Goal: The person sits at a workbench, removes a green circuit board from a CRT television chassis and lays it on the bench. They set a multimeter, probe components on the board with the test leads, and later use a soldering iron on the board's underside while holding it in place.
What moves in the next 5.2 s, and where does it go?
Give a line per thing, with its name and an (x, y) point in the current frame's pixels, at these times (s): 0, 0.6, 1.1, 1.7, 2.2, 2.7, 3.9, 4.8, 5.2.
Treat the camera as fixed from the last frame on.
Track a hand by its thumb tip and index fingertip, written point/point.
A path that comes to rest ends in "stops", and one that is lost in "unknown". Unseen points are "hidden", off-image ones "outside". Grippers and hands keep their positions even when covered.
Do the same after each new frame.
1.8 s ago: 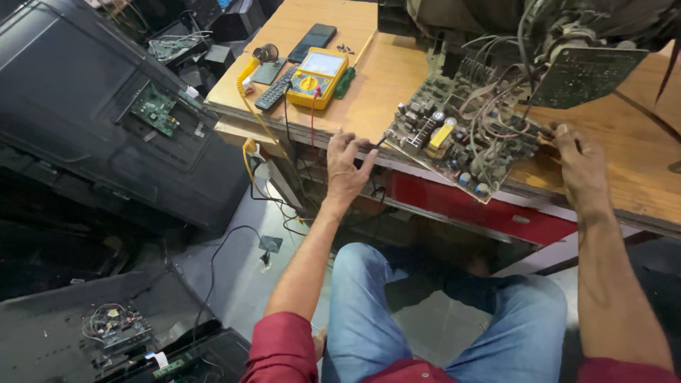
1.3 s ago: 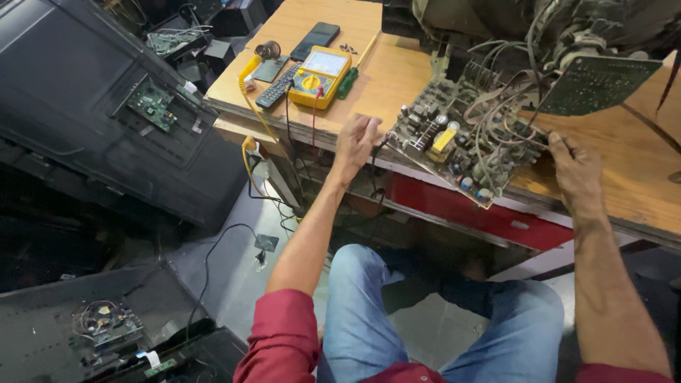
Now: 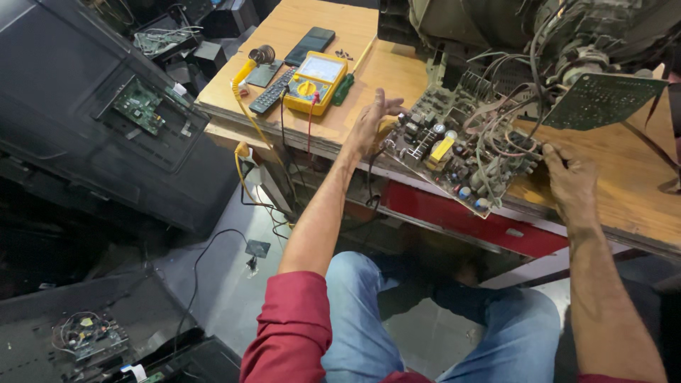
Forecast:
green main circuit board: (462, 146) (462, 144) (461, 140) (461, 141) (441, 170) (410, 189) (467, 155) (496, 152) (492, 156)
left hand: (379, 87)/(403, 98) (370, 94)/(389, 97) (378, 159)/(371, 152) (373, 150)/(373, 147) (353, 144)/(352, 142) (310, 148)/(305, 147) (379, 162)/(373, 163) (412, 169)/(406, 171) (407, 170)/(403, 173)
right hand: (547, 149)/(541, 145) (547, 148)/(541, 146) (544, 145)/(541, 140) (538, 142)/(535, 146) (522, 176)/(522, 174) (505, 195)/(496, 200) (536, 91)/(522, 87) (584, 59)/(576, 61) (621, 149)/(605, 155)

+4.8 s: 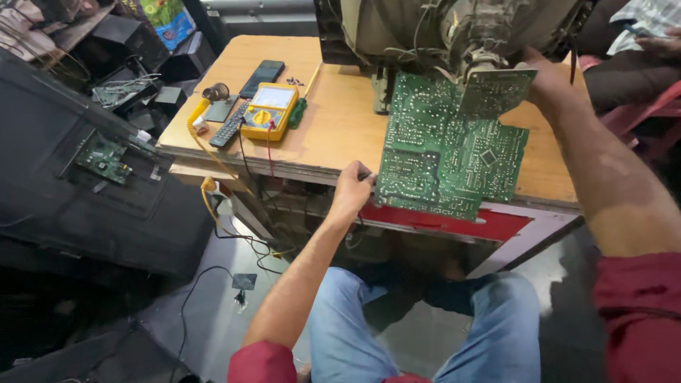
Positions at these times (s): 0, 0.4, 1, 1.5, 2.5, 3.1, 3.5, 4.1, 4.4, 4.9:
green main circuit board: (447, 147) (444, 151) (447, 152) (458, 144) (461, 144) (432, 147) (430, 147) (465, 143) stops
left hand: (375, 175)/(369, 178) (370, 177)/(367, 181) (374, 183)/(373, 185) (394, 186)/(389, 189) (382, 161)/(382, 161) (344, 136)/(353, 138) (345, 128)/(351, 125) (382, 133)/(384, 125) (395, 136)/(395, 124) (399, 138)/(397, 126)
right hand: (501, 53)/(496, 56) (550, 125)/(540, 132) (521, 163)/(516, 162) (532, 140)/(529, 144) (548, 147)/(543, 149) (527, 155)/(523, 158) (505, 124)/(523, 107) (485, 116)/(505, 113) (478, 113)/(501, 82) (472, 111)/(481, 80)

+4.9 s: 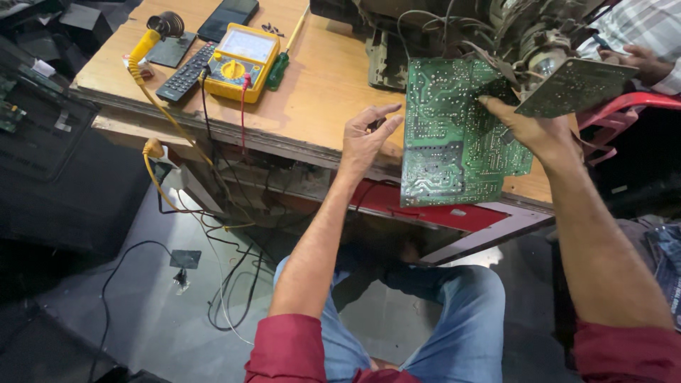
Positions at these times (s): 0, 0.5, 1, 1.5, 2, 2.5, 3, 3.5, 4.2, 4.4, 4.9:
yellow analog multimeter: (242, 63) (242, 63) (242, 63) (242, 63) (242, 63) (242, 63) (242, 63) (242, 56) (245, 92) (258, 139) (313, 213)
left hand: (400, 120)/(398, 106) (399, 120)/(398, 106) (399, 122)/(399, 106) (397, 122)/(397, 106) (396, 121)/(395, 107) (386, 114)/(384, 100) (249, 81)/(199, 42) (253, 90)/(207, 61) (246, 139)/(204, 115) (268, 184)/(209, 159) (319, 257)/(255, 236)
right hand: (483, 101)/(496, 69) (482, 101)/(498, 72) (483, 103)/(498, 76) (479, 104)/(501, 86) (476, 103)/(498, 95) (485, 101)/(503, 82) (482, 174)/(501, 146) (428, 229)/(425, 214) (324, 190)/(319, 174) (302, 202)/(298, 184) (312, 246)/(303, 218)

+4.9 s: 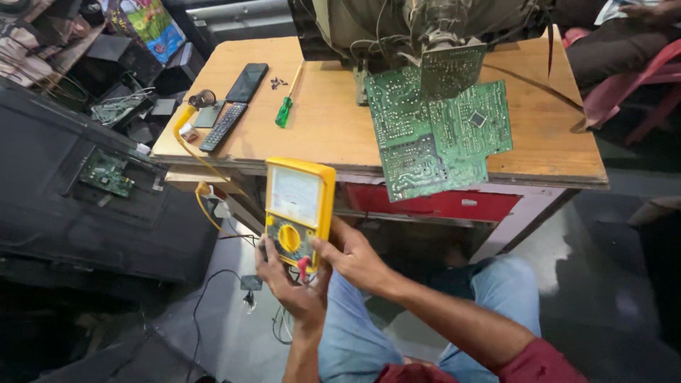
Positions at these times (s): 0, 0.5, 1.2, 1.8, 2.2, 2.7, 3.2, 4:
yellow analog multimeter: (298, 211) (344, 243) (367, 258) (369, 258) (357, 253) (355, 251) (361, 250) (382, 256)
left hand: (324, 252)/(268, 239) (368, 286)/(305, 265) (390, 308)/(326, 269) (375, 312)/(340, 257) (336, 299)/(347, 272) (330, 294)/(346, 271) (325, 288)/(351, 272) (396, 307)/(341, 256)
right hand: (313, 241)/(308, 222) (351, 266)/(352, 226) (365, 294)/(369, 244) (380, 293)/(376, 253) (376, 313)/(368, 275) (375, 310)/(366, 280) (374, 312)/(364, 282) (395, 307)/(395, 261)

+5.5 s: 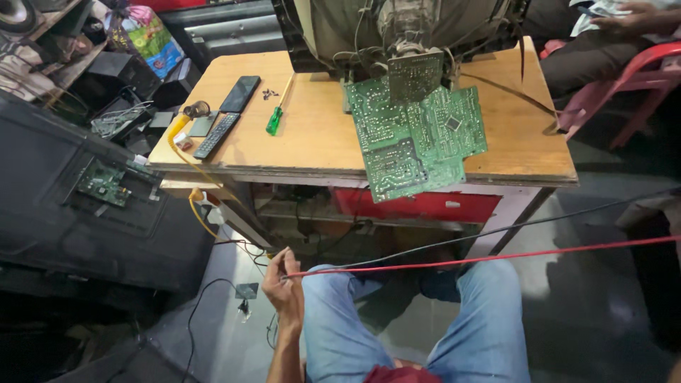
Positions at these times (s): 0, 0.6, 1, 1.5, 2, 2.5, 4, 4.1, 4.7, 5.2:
yellow analog multimeter: hidden (588, 63) (519, 72) (515, 70) (516, 70) (480, 84) (524, 50) stops
red and black test leads: (468, 251) (483, 267) (512, 254) (514, 244) (514, 238) (519, 235) (520, 233) (521, 231) stops
left hand: (289, 256)/(290, 250) (397, 296)/(396, 295) (423, 302)/(419, 303) (431, 302)/(426, 301) (433, 295)/(428, 296) (436, 295)/(430, 296) (442, 293)/(434, 293) (443, 294)/(434, 293) (439, 290)/(433, 291) (444, 288)/(436, 289)

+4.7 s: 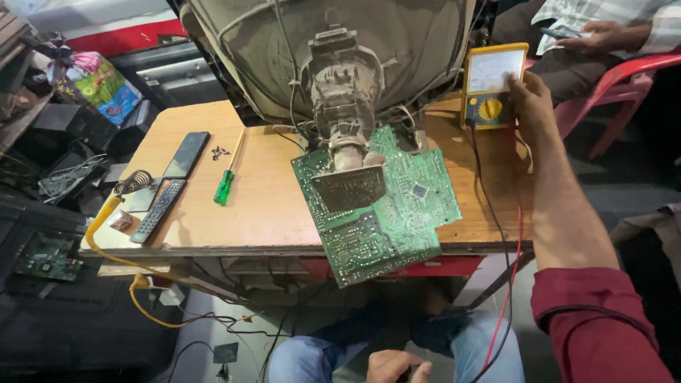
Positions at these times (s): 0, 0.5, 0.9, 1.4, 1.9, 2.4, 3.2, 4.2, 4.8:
red and black test leads: (510, 287) (510, 286) (510, 286) (510, 283) (513, 285) (510, 292) (485, 299) (464, 318) (363, 355)
left hand: (427, 366)/(420, 366) (431, 367)/(422, 368) (429, 370)/(420, 370) (426, 365)/(418, 366) (434, 369)/(426, 370) (436, 374)/(428, 373) (403, 336)/(398, 337) (294, 296)/(286, 297) (283, 285)/(325, 257)
right hand: (510, 73)/(504, 70) (529, 73)/(536, 77) (507, 115)/(490, 96) (511, 111)/(491, 108) (493, 114)/(494, 110) (484, 109)/(493, 109) (508, 127)/(509, 123) (519, 314)/(507, 312) (391, 334)/(380, 307)

